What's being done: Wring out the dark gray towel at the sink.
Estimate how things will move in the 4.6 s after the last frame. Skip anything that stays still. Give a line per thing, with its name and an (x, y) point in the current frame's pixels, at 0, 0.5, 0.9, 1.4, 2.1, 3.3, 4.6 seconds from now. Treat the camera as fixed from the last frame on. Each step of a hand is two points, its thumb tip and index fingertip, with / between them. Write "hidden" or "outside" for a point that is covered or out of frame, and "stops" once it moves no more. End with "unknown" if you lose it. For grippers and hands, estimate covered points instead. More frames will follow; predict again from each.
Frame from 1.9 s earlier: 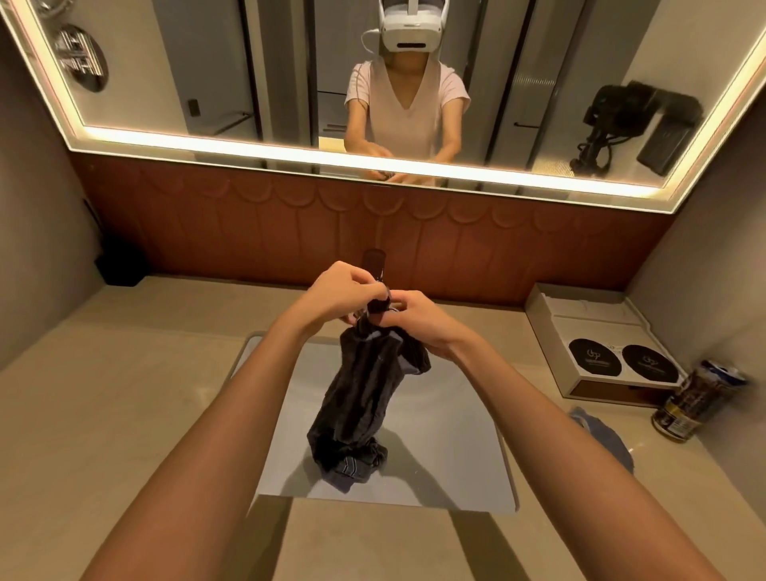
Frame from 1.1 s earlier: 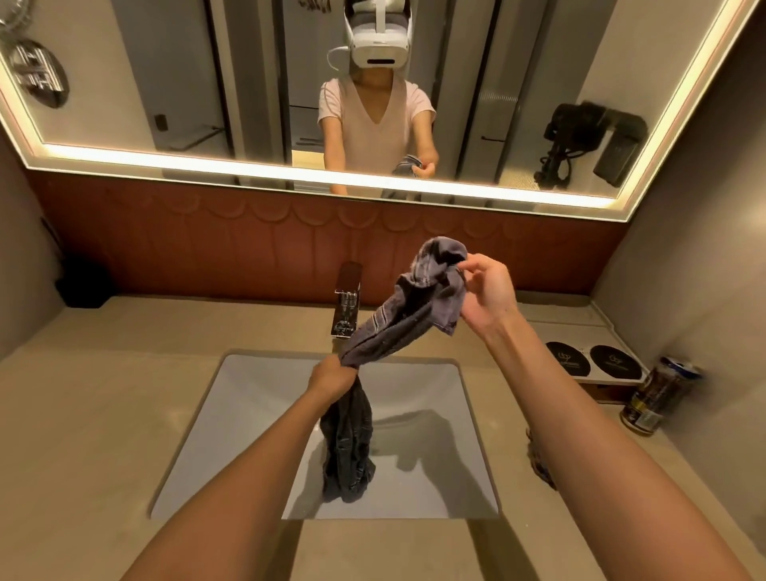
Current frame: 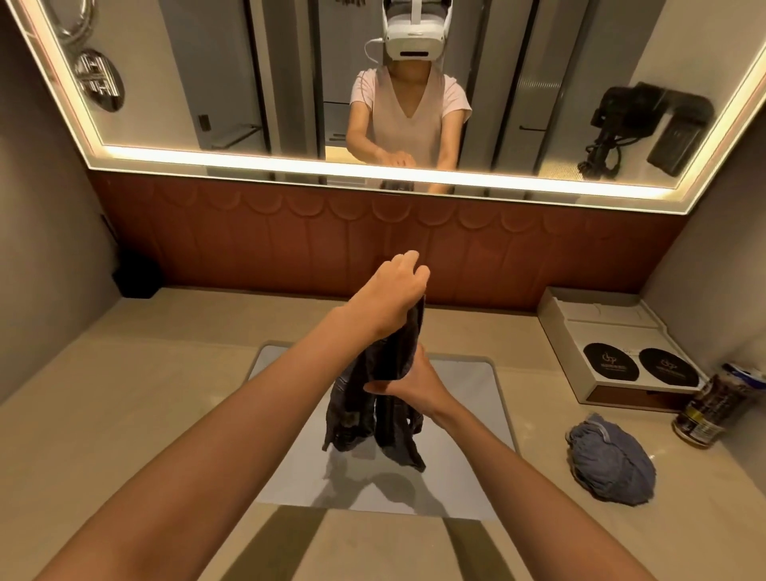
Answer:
dark gray striped towel: (377, 383) (390, 344) (370, 350) (360, 364) (395, 374) (421, 332) (427, 363)
left hand: (395, 291)/(414, 276) (416, 269)/(421, 237) (310, 279)/(305, 259) (300, 275)/(296, 257) (358, 376)/(361, 299) (412, 309)/(416, 279) (395, 357)/(407, 338)
right hand: (357, 383)/(391, 337) (357, 373)/(391, 330) (391, 361)/(392, 355) (364, 385)/(360, 368) (376, 354)/(371, 345) (408, 323)/(381, 328) (431, 345)/(426, 354)

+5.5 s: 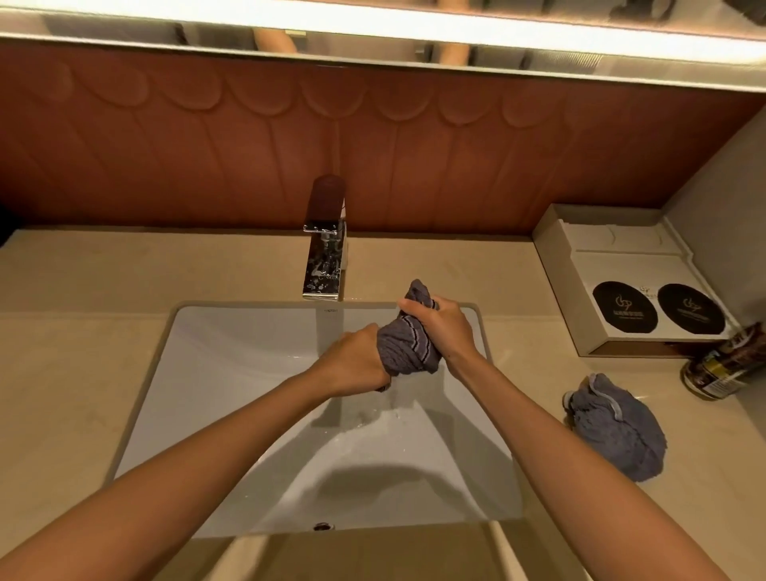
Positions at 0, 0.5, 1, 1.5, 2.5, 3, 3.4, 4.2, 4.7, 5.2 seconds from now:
dark gray striped towel: (407, 341) (404, 347) (410, 345) (412, 361) (407, 348) (404, 345) (434, 340) (431, 349) (435, 331) (404, 314)
left hand: (384, 376)/(385, 356) (368, 359)/(367, 335) (376, 355)/(375, 321) (357, 366)/(386, 314) (367, 361)/(377, 310) (364, 374)/(375, 322) (342, 357)/(407, 347) (393, 298)/(398, 296) (366, 284)/(367, 273) (384, 339)/(381, 323)
right hand: (396, 300)/(413, 319) (392, 300)/(395, 323) (406, 300)/(390, 317) (400, 323)/(373, 347) (412, 309)/(411, 331) (412, 313)/(413, 322) (434, 328)/(419, 355) (413, 322)/(384, 356) (424, 308)/(406, 320) (430, 267)/(428, 295)

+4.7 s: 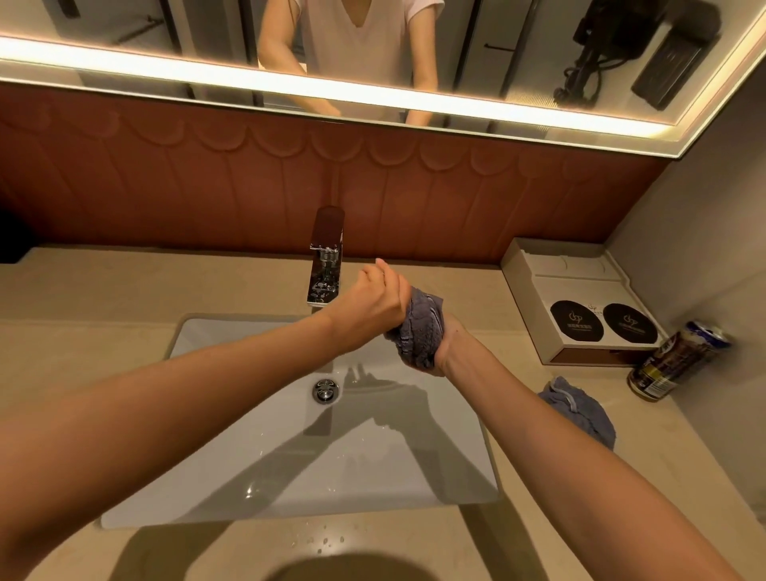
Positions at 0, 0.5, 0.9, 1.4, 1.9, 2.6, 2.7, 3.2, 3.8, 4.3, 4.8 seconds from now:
dark gray striped towel: (420, 327) (395, 314) (383, 331) (379, 328) (376, 327) (370, 321) (375, 327) (390, 318) (391, 313) (398, 315) (395, 322)
left hand: (366, 286)/(365, 280) (377, 336)/(375, 323) (375, 385)/(371, 366) (367, 360)/(361, 302) (368, 384)/(386, 354) (342, 297)/(363, 273) (351, 294)/(371, 275) (363, 285)/(382, 271) (330, 310)/(363, 257) (326, 317)/(355, 275) (384, 353)/(392, 334)
right hand: (410, 311)/(397, 319) (415, 275)/(414, 297) (385, 286)/(381, 298) (390, 300)/(395, 309) (373, 283)/(388, 300) (378, 279)/(361, 310) (388, 284)/(352, 318) (400, 285)/(375, 291) (402, 296)/(399, 294) (399, 284)/(403, 292) (413, 277)/(426, 297)

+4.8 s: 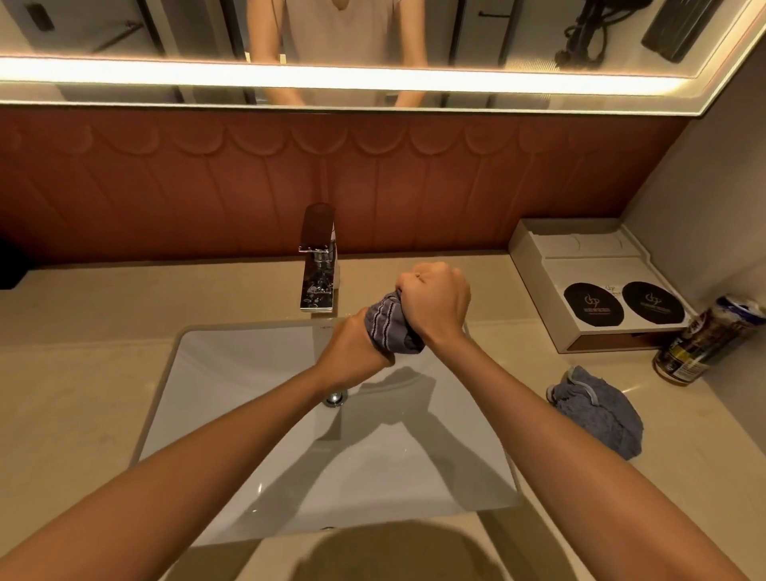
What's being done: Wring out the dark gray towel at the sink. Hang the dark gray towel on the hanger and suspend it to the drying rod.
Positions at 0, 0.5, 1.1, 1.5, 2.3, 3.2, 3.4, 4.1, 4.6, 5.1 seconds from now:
dark gray striped towel: (391, 326) (416, 323) (397, 331) (402, 338) (404, 354) (382, 320) (373, 328) (365, 335) (239, 380) hidden
left hand: (384, 358)/(389, 339) (409, 383)/(401, 366) (375, 349)/(366, 316) (360, 330)/(390, 309) (375, 319)/(368, 310) (370, 342)/(361, 329) (362, 361)/(359, 336) (347, 361)/(339, 325) (259, 436)/(224, 350) unknown
right hand: (406, 277)/(422, 298) (410, 294)/(406, 301) (417, 320)/(411, 320) (403, 326)/(388, 340) (415, 348)/(391, 362) (417, 282)/(430, 301) (399, 285)/(414, 305) (388, 296)/(402, 319) (248, 319)/(249, 344) unknown

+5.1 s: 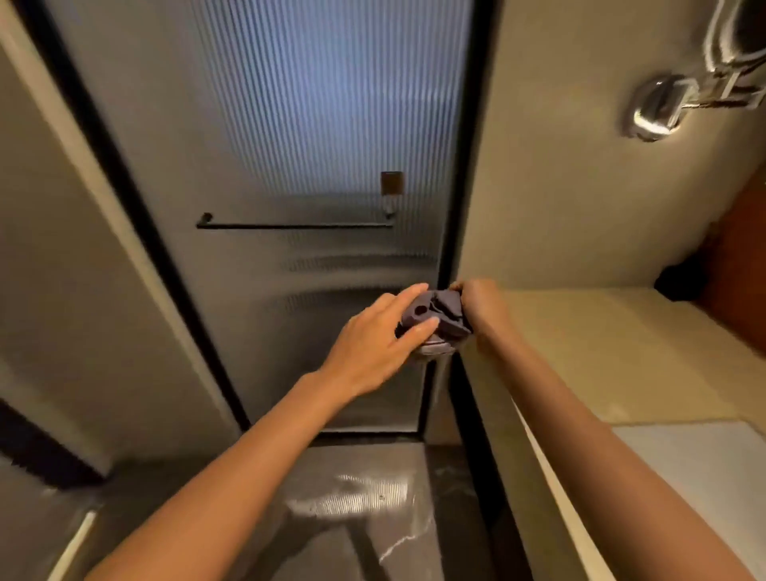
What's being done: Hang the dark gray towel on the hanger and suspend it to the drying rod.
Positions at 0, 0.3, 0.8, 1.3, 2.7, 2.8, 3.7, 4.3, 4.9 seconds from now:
dark gray striped towel: (437, 320) (37, 403) outside outside outside outside outside outside outside
left hand: (436, 315)/(426, 276) outside unknown
right hand: (454, 287)/(451, 291) (51, 358)/(39, 377) outside outside outside outside outside outside outside

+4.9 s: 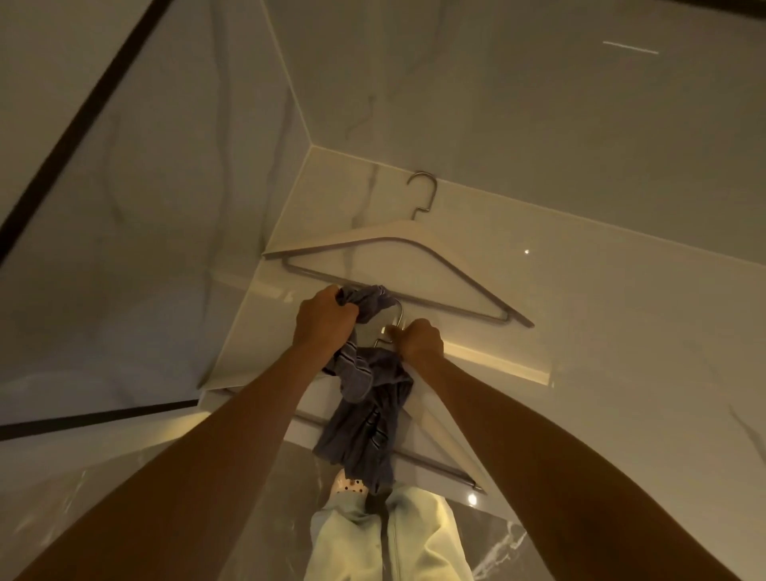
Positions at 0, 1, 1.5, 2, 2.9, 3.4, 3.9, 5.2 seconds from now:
dark gray striped towel: (365, 393) (308, 452) hidden hidden hidden hidden hidden hidden
white clothes hanger: (401, 422) (432, 385) hidden hidden hidden hidden hidden hidden
left hand: (346, 307)/(349, 309) (371, 257)/(380, 240) unknown
right hand: (390, 326)/(404, 335) (583, 171)/(548, 211) unknown

